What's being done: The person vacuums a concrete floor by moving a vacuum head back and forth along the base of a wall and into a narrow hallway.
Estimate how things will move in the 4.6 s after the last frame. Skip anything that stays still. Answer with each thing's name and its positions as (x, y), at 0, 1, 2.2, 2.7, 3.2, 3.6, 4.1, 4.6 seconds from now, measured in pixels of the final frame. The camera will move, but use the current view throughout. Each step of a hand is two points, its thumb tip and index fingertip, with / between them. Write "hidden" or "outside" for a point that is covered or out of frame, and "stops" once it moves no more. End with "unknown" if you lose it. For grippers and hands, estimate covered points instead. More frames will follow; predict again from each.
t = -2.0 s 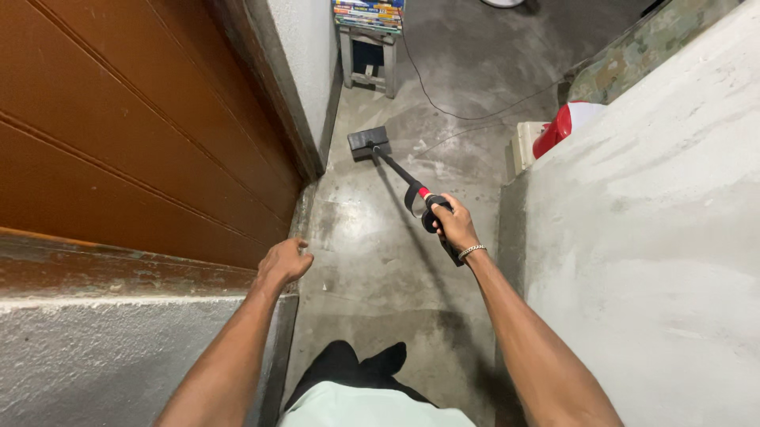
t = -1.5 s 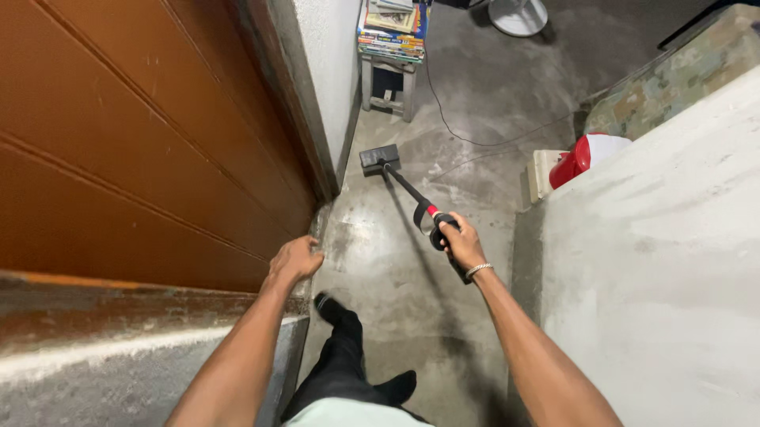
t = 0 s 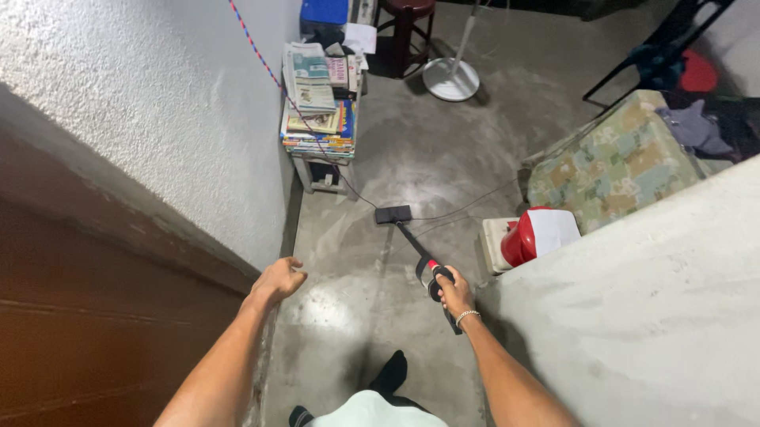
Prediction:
black stick vacuum cleaner: (426, 261) (458, 304) (445, 318) (410, 374) (377, 327) (358, 312) (366, 304) (377, 292)
left hand: (302, 275)/(297, 263) (281, 297)/(283, 282) (273, 311)/(273, 292) (246, 367)/(252, 346) (222, 370)/(224, 351) (190, 363)/(184, 344) (151, 354)/(138, 339) (190, 354)/(185, 340)
right hand: (437, 276)/(443, 267) (456, 327)/(465, 317) (447, 337)/(457, 327) (412, 415)/(428, 394) (380, 363)/(395, 333) (368, 349)/(380, 316) (380, 342)/(389, 308) (390, 327)/(397, 296)

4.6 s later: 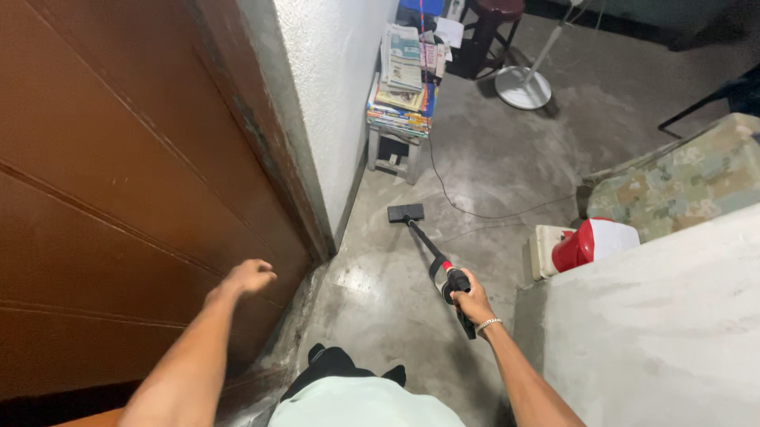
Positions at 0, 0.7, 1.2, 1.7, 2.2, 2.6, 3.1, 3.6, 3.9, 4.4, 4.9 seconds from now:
black stick vacuum cleaner: (443, 262) (420, 247) (401, 221) (412, 259) (405, 235) (425, 266) (463, 339) (483, 387) (506, 426) outside (513, 371)
left hand: (273, 277)/(268, 267) (347, 241)/(348, 220) (339, 232)/(341, 212) (340, 232)/(344, 216) (325, 252)/(328, 233) (316, 273)/(316, 251) (301, 346)/(311, 321) (303, 386)/(311, 360) outside/(328, 401) outside/(348, 426) (352, 378)/(353, 350)
right hand: (452, 296)/(461, 270) (422, 274)/(436, 256) (405, 246)/(418, 228) (416, 296)/(431, 275) (411, 261)/(423, 241) (437, 299)/(446, 274) (465, 381)/(484, 354) outside/(504, 400) outside outside (513, 407)/(532, 382)

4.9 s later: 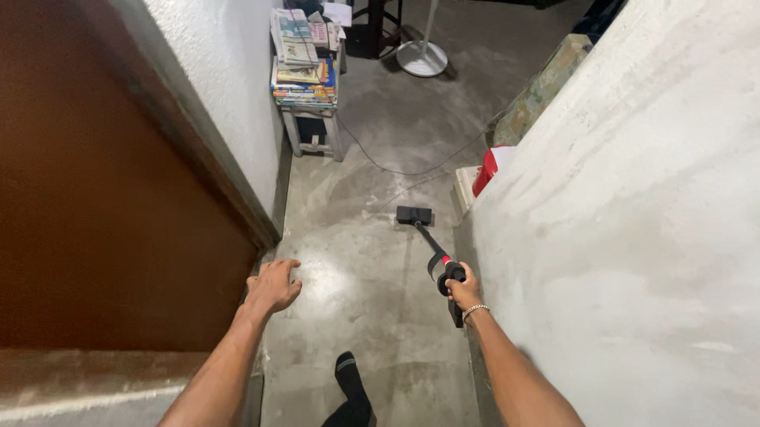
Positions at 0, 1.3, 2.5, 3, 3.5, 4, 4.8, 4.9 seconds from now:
black stick vacuum cleaner: (442, 256) (424, 261) (384, 244) (390, 216) (375, 254) (375, 217) (368, 214) (369, 208)
left hand: (298, 283)/(295, 264) (355, 275)/(350, 262) (379, 281)/(367, 258) (389, 238)/(380, 221) (372, 291)/(361, 265) (377, 242)/(366, 225) (366, 240)/(356, 221) (369, 233)/(359, 215)
right hand: (447, 282)/(459, 261) (432, 293)/(443, 271) (465, 253)/(472, 236) (471, 257)/(478, 241) (472, 253)/(479, 238) (478, 260)/(487, 242) (463, 264)/(466, 251) (467, 269)/(469, 255)

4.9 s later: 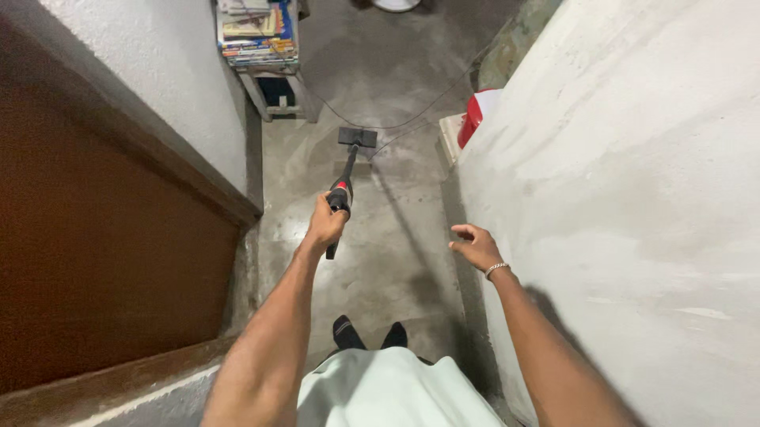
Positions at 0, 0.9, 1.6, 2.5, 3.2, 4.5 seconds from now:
black stick vacuum cleaner: (343, 185) (366, 198) (403, 215) (393, 234) (389, 218) (381, 254)
left hand: (344, 214)/(334, 194) (360, 229)/(351, 209) (400, 247)/(391, 225) (383, 272)/(380, 247) (387, 245)/(379, 223) (362, 286)/(364, 260)
right hand: (451, 244)/(454, 229) (482, 251)/(486, 233) (496, 268)/(502, 251) (499, 269)/(502, 252) (491, 286)/(496, 273) (484, 314)/(491, 302)

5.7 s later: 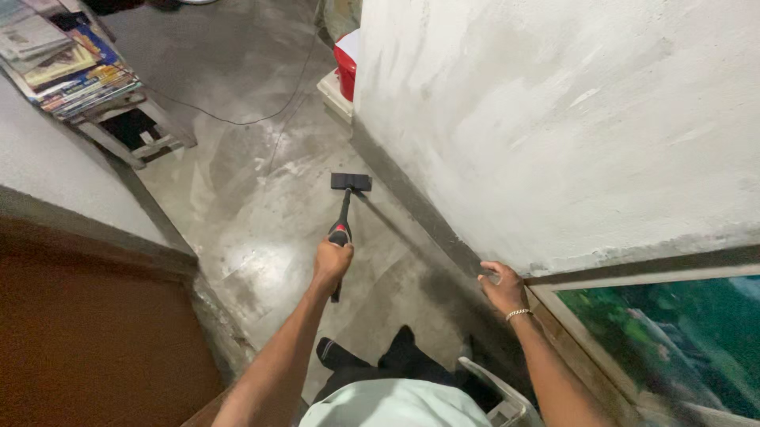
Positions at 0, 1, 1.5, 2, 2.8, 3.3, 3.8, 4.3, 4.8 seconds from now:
black stick vacuum cleaner: (342, 225) (344, 251) (343, 231) (334, 255) (344, 224) (385, 267) (361, 251) (366, 272) (355, 268)
left hand: (350, 246)/(339, 242) (351, 280)/(336, 270) (352, 250)/(335, 245) (348, 287)/(325, 278) (362, 252)/(337, 246) (405, 295)/(380, 291) (383, 275)/(358, 274) (383, 297)/(359, 291) (368, 294)/(346, 283)
right hand: (481, 277)/(484, 264) (469, 252)/(469, 240) (464, 242)/(459, 228) (438, 213)/(430, 203) (454, 138)/(474, 151) (446, 160)/(463, 166) (481, 144)/(473, 148) (495, 170)/(483, 175) (510, 204)/(498, 210)

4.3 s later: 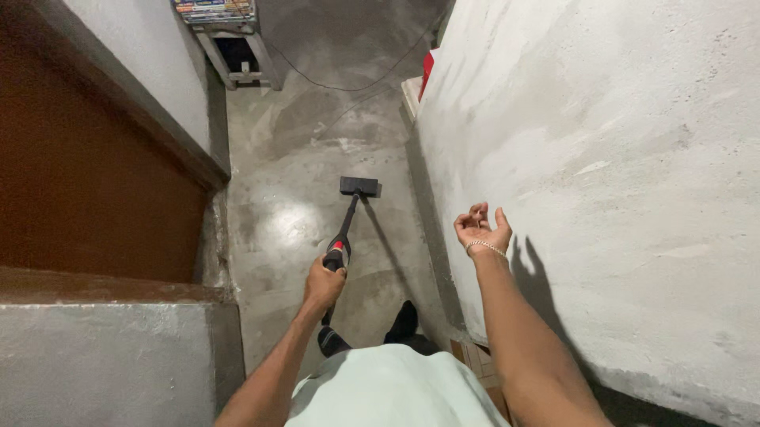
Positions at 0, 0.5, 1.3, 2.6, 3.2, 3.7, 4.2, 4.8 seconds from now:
black stick vacuum cleaner: (341, 241) (336, 235) (342, 230) (320, 292) (248, 271) (236, 282) (207, 255) (219, 293)
left hand: (343, 268)/(328, 255) (334, 261)/(323, 244) (338, 257)/(330, 242) (327, 324)/(311, 310) (261, 290)/(246, 284) (245, 319)/(224, 309) (220, 280)/(203, 274) (238, 322)/(215, 317)
right hand: (500, 207)/(486, 206) (497, 245)/(485, 245) (495, 242)/(487, 241) (476, 240)/(468, 238) (427, 214)/(422, 215) (390, 189)/(387, 190) (381, 184)/(379, 186) (362, 161)/(361, 164)

